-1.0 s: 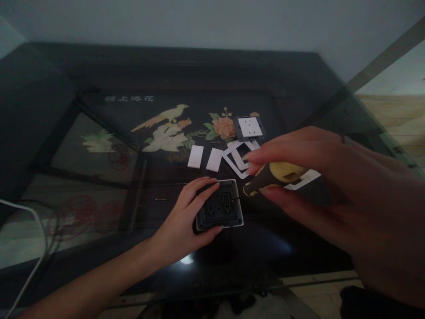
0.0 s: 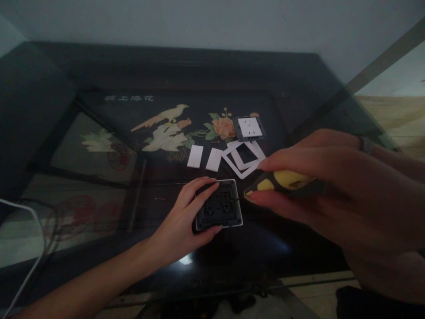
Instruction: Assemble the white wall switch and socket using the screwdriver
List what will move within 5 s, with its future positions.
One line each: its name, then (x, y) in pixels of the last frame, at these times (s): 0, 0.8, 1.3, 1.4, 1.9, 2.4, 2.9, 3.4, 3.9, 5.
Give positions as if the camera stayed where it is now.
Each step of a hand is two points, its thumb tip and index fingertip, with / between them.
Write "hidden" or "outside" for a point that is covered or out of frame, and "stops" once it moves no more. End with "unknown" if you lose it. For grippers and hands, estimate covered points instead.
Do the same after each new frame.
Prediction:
yellow and black screwdriver: (268, 184) (264, 179) (263, 185) hidden (266, 182) (264, 187) (261, 192) (264, 187) (259, 183) (257, 169)
left hand: (214, 222)/(222, 187) (215, 222)/(222, 187) (214, 222)/(220, 186) (215, 221)/(221, 186) (216, 221)/(222, 186) (216, 222)/(221, 186) (215, 222)/(219, 186) (217, 225)/(219, 184) (215, 221)/(212, 178) (192, 191)/(202, 177)
right hand: (254, 184)/(259, 168) (274, 184)/(246, 150) (271, 201)/(246, 174) (286, 197)/(240, 182) (270, 189)/(248, 163) unknown

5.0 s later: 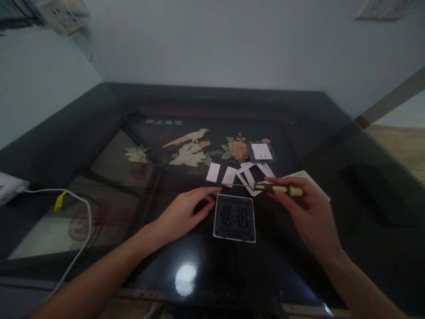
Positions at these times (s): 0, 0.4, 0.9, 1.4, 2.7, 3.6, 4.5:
yellow and black screwdriver: (267, 187) (225, 186) (210, 187) (215, 187) stops
small metal screw: (182, 205) (182, 205) (183, 204) (207, 211) (224, 214) stops
left hand: (210, 201)/(219, 190) (182, 198)/(182, 197) (180, 204)/(180, 207) (201, 208)/(203, 210) (221, 213)/(224, 215) (223, 213)/(225, 215) (217, 210)/(223, 211)
right hand: (274, 191)/(278, 183) (233, 185)/(233, 181) (224, 190)/(222, 186) (246, 218)/(242, 202) (231, 238)/(229, 206) stops

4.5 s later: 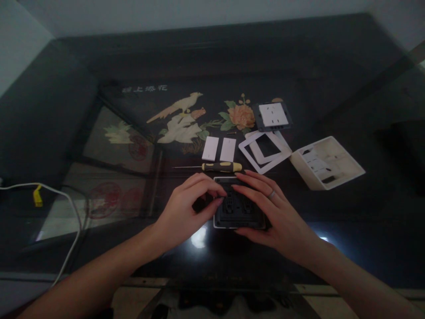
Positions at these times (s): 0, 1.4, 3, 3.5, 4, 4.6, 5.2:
yellow and black screwdriver: (214, 167) hidden (177, 185) (221, 186) (219, 200) (209, 194) (223, 175)
right hand: (235, 228)/(231, 187) (242, 226)/(238, 190) stops

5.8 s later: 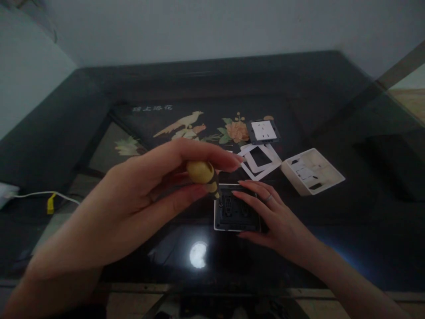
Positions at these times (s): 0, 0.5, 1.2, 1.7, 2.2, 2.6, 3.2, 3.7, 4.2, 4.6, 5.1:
yellow and black screwdriver: (207, 178) (206, 175) (201, 180) (207, 172) (205, 172) (204, 176) (211, 177) (213, 179) (214, 185) (211, 182) (207, 182)
left hand: (211, 188)/(237, 160) (203, 180)/(233, 155) (220, 189)/(220, 170) (216, 183)/(229, 152) (217, 180)/(217, 149) (224, 187)/(224, 162) (207, 184)/(230, 163) (212, 187)/(238, 166) (219, 192)/(236, 174) (209, 191)/(237, 167) (208, 192)/(235, 168)
right hand: (242, 228)/(234, 195) (241, 229)/(235, 188) stops

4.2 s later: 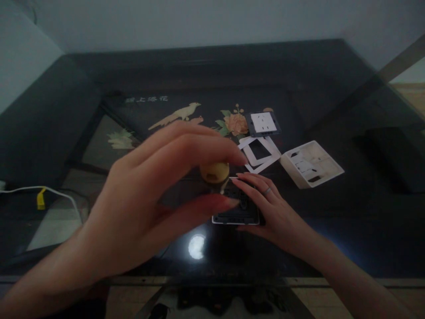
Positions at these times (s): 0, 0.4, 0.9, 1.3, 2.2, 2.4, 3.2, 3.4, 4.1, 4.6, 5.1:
yellow and black screwdriver: (215, 175) (212, 172) (207, 172) (210, 172) (214, 171) (215, 172) (180, 128) (176, 123) (188, 150) stops
left hand: (220, 183)/(239, 163) (209, 183)/(240, 156) (208, 183)/(238, 156) (223, 183)/(239, 145) (211, 181)/(245, 151) (213, 184)/(244, 149) unknown
right hand: (240, 221)/(232, 181) (240, 221)/(232, 180) (239, 221)/(232, 180) (240, 221)/(232, 179) (239, 220)/(232, 179) (239, 220)/(232, 180) (236, 232)/(233, 180) (235, 232)/(233, 180) (234, 228)/(227, 185) (232, 161)/(223, 147) (225, 161)/(218, 146)

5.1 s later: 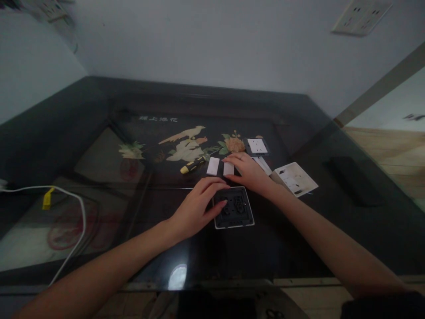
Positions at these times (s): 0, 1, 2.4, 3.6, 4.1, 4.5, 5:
white switch rocker: (228, 168) (245, 199) (240, 205) stops
left hand: (222, 200)/(230, 191) (233, 236)/(236, 185) (230, 228)/(232, 187) (210, 186)/(220, 179) (212, 178)/(217, 159) (213, 178)/(218, 161) (216, 177)/(219, 158)
right hand: (227, 174)/(221, 162) (249, 216)/(240, 191) (243, 213)/(235, 203) (244, 222)/(238, 196) (239, 234)/(235, 188) stops

